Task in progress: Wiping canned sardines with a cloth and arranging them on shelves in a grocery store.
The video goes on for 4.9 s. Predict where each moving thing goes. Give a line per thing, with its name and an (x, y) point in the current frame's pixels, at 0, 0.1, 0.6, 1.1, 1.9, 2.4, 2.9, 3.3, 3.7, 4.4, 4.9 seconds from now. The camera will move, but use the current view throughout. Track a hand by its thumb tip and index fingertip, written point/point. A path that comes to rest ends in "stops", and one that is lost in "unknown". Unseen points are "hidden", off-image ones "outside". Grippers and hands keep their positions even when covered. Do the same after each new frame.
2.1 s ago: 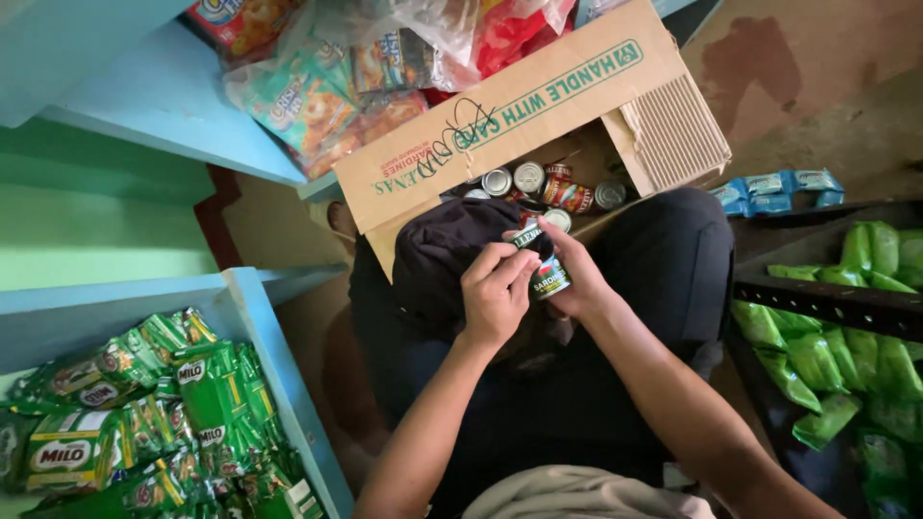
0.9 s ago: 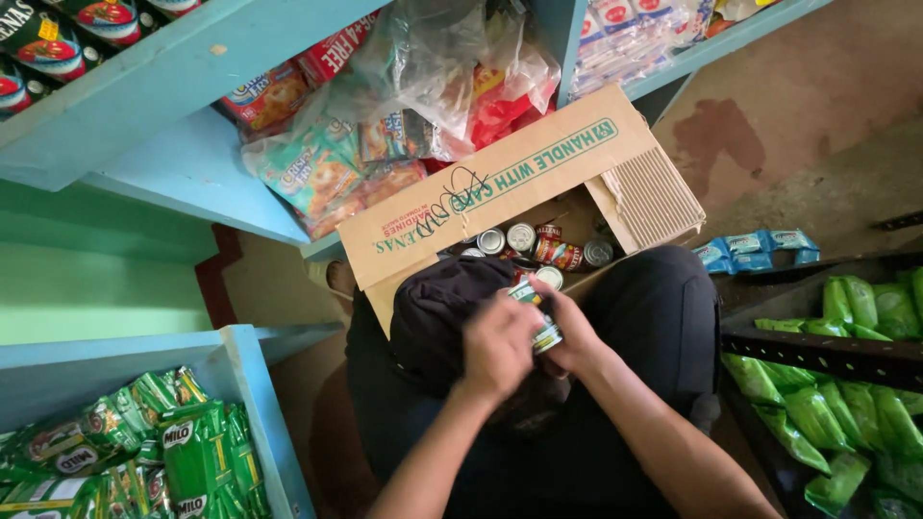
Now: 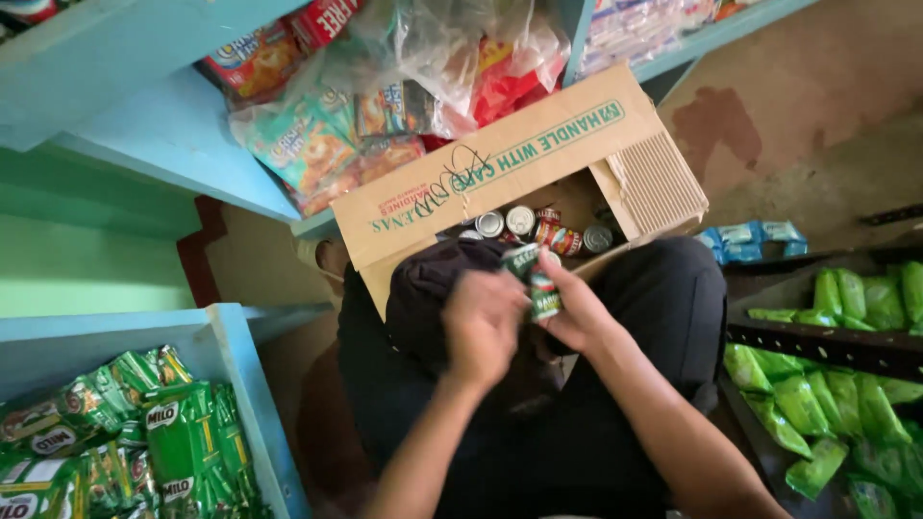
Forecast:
green sardine can: (535, 283) (527, 288) (528, 287) (524, 296) (528, 308) (532, 308) (537, 320) (526, 311) (543, 300) (540, 305) (547, 298)
black cloth: (437, 296) (434, 296) (436, 302) (436, 288) (462, 285) (439, 295) (430, 284) (441, 281) (445, 290) stops
left hand: (516, 290)/(518, 287) (518, 288)/(522, 295) (537, 306)/(544, 313) (520, 296)/(527, 306) (438, 256)/(446, 261) (533, 299)/(542, 306) (521, 288)/(522, 301) (466, 276)/(471, 282) (544, 320)/(544, 322) (531, 331)/(551, 298) (506, 334)/(532, 293)
right hand: (540, 242)/(516, 264) (538, 253)/(519, 275) (540, 254)/(520, 270) (537, 259)/(512, 280) (545, 269)/(515, 253) (534, 282)/(521, 277) (541, 291)/(525, 301) (535, 276)/(499, 279) (551, 264)/(527, 279) (557, 271)/(542, 288) (559, 258)/(546, 277)

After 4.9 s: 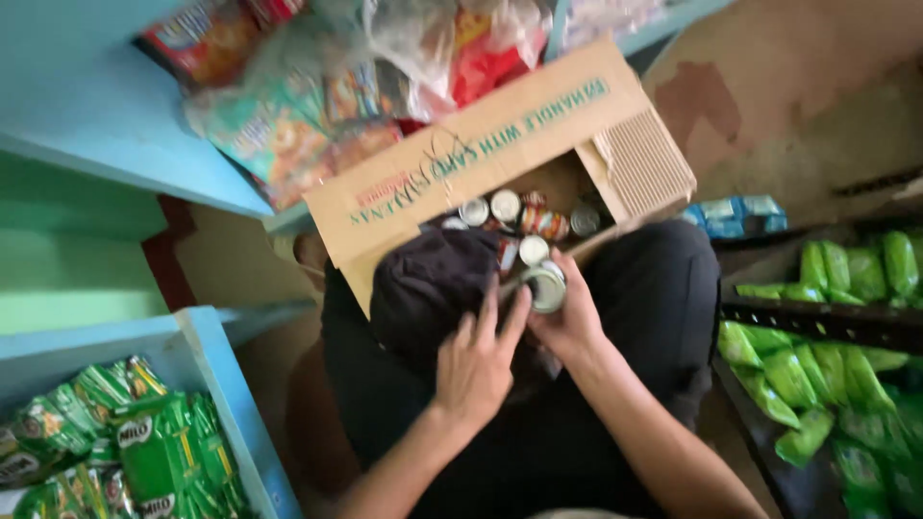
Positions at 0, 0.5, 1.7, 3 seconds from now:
green sardine can: (542, 287) (551, 287) (593, 269) (564, 316)
left hand: (501, 327)/(527, 283) (483, 312)/(488, 284) (489, 339)/(501, 286) (555, 370)/(577, 334)
right hand: (553, 245)/(541, 265) (566, 246)/(541, 271) (575, 278)/(602, 232) (549, 349)/(540, 302)

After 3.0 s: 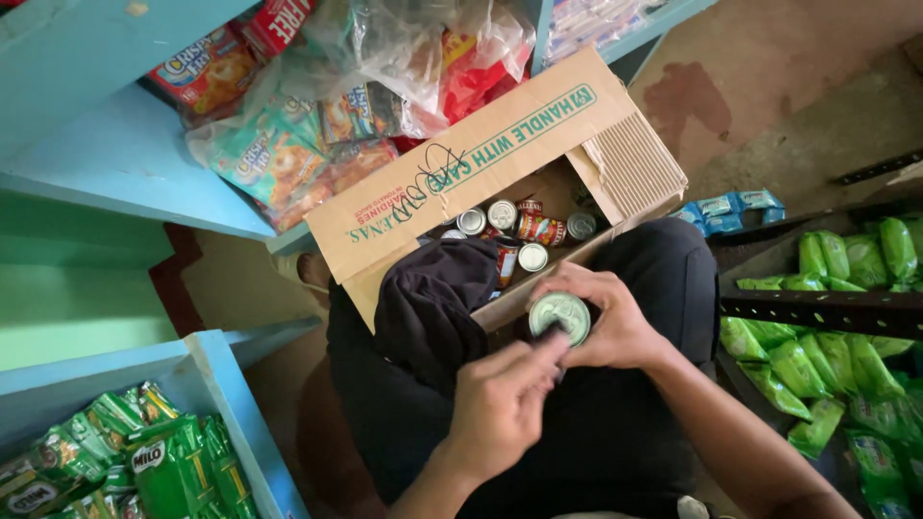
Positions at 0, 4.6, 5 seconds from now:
green sardine can: (558, 320) outside hidden
black cloth: (436, 300) hidden (464, 281)
right hand: (546, 353)/(534, 307) outside (347, 87)/(332, 38)

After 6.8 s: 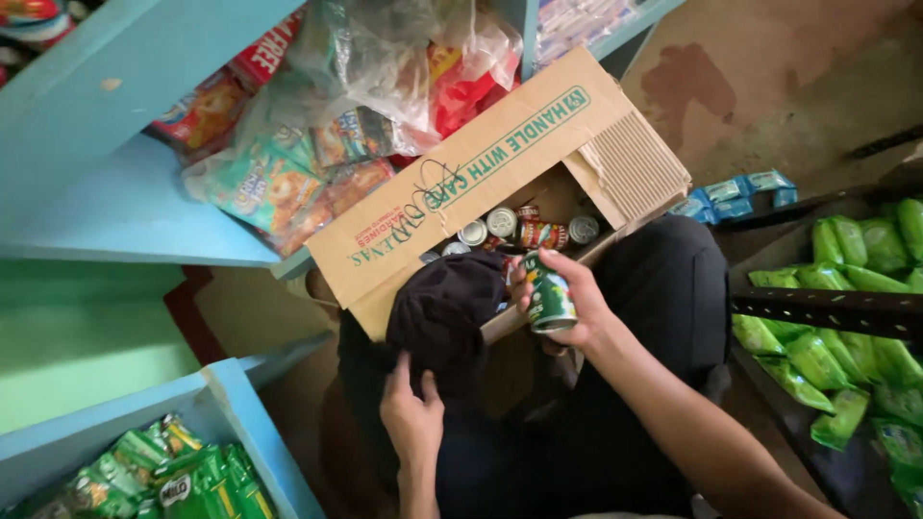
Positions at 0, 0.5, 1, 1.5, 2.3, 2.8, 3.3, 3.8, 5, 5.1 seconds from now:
green sardine can: (548, 293) (522, 338) (519, 337) (516, 337) (521, 338) (512, 312) (519, 311) stops
black cloth: (444, 313) (433, 322) (426, 332) (439, 316) (424, 332) (434, 324) (426, 328) (424, 325) (447, 318) (426, 327)
left hand: (430, 378)/(406, 362) (532, 322)/(511, 345) (513, 310)/(517, 326) (362, 278)/(399, 297) (493, 292)/(494, 264) (337, 310)/(394, 303) (542, 301)/(539, 276) (517, 304)/(513, 279) (450, 296)/(457, 290) (520, 320)/(534, 300)
right hand: (546, 250)/(517, 262) (517, 299)/(492, 317) (509, 301)/(493, 324) (522, 289)/(486, 295) (502, 306)/(497, 289) (532, 271)/(488, 279) (541, 295)/(524, 295) (530, 269)/(498, 277) (532, 261)/(500, 289) (524, 283)/(495, 302)

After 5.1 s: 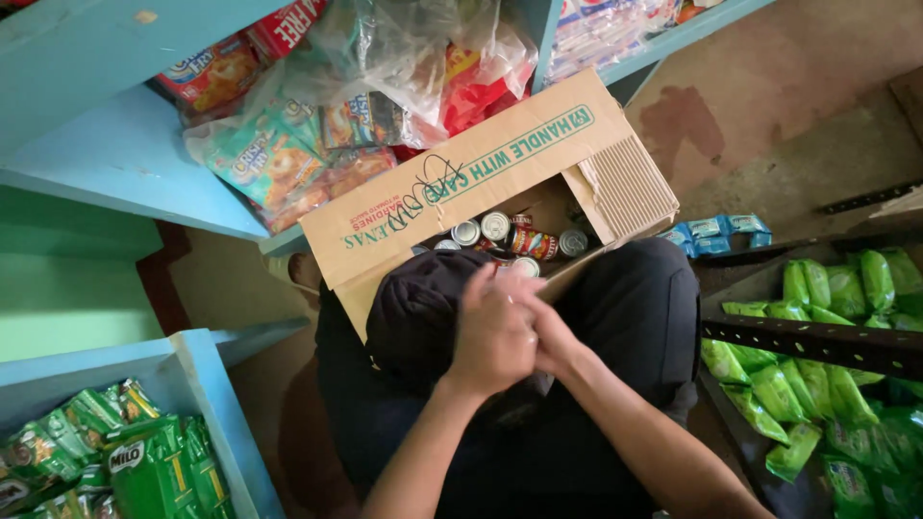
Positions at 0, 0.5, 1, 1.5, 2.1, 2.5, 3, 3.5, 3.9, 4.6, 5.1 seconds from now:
green sardine can: (510, 312) (514, 329) (510, 332) (499, 286) (511, 327) (512, 299) (530, 282) (524, 315) (521, 311) (527, 219) (534, 218)
black cloth: (421, 310) (410, 318) (403, 322) (420, 311) (413, 313) (453, 310) (447, 304) (428, 308) (429, 299) (490, 336) (490, 336)
left hand: (514, 312)/(530, 295) (497, 287)/(511, 256) (473, 277)/(479, 265) (528, 304)/(545, 286) (499, 297)/(518, 256) (423, 260)/(426, 273) (456, 330)/(449, 334) (519, 308)/(505, 313) (529, 300)/(513, 324) (634, 453)/(654, 387) (624, 445)/(645, 407)
right hand: (517, 284)/(486, 301) (514, 287)/(500, 308) (509, 297)/(489, 311) (519, 281)/(501, 289) (507, 292)/(489, 286) (520, 271)/(517, 263) (551, 251)/(521, 266) (534, 277)/(509, 291) (524, 280)/(508, 295) (543, 201)/(525, 197) (555, 196)/(527, 197)

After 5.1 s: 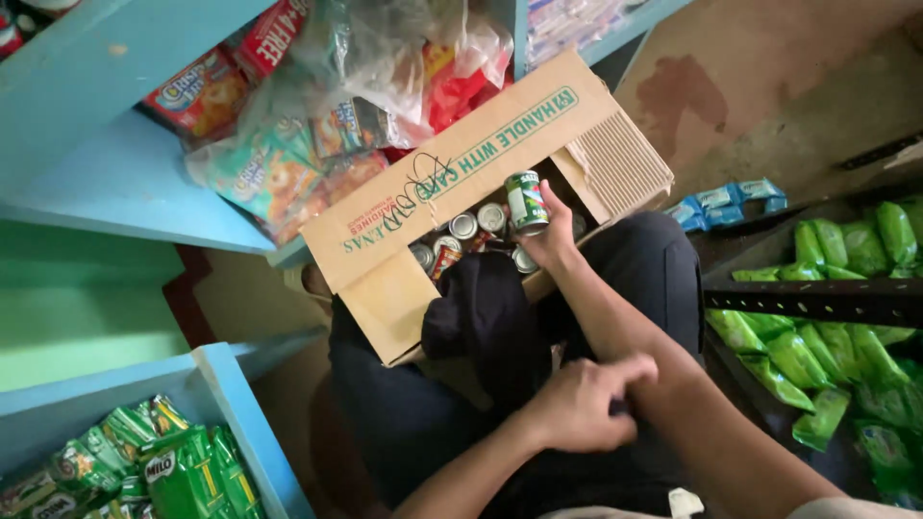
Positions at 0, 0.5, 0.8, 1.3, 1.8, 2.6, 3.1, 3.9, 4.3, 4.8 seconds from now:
green sardine can: (526, 203) (504, 240) (488, 257) (482, 297) (519, 264) (512, 272) (509, 274) (503, 279) (507, 269) (514, 269)
black cloth: (486, 324) (265, 310) (427, 256) (406, 254) (411, 262) (416, 269) (412, 267) (407, 264) (420, 276) (425, 272)
left hand: (621, 422)/(641, 383) (104, 384)/(110, 324) (525, 288)/(514, 288) (420, 232)/(424, 250) (520, 292)/(520, 270) (499, 299)/(484, 260) (479, 295)/(492, 260) (440, 287)/(451, 279) (479, 305)/(512, 269) (488, 313)/(524, 269)
right hand: (544, 180)/(518, 184) (524, 198)/(483, 212) (505, 236)/(475, 254) (495, 255)/(471, 281) (531, 239)/(503, 262) (515, 228)/(492, 255) (512, 234)/(496, 261) (505, 239)/(494, 262) (517, 234)/(502, 254) (517, 236)/(502, 256)

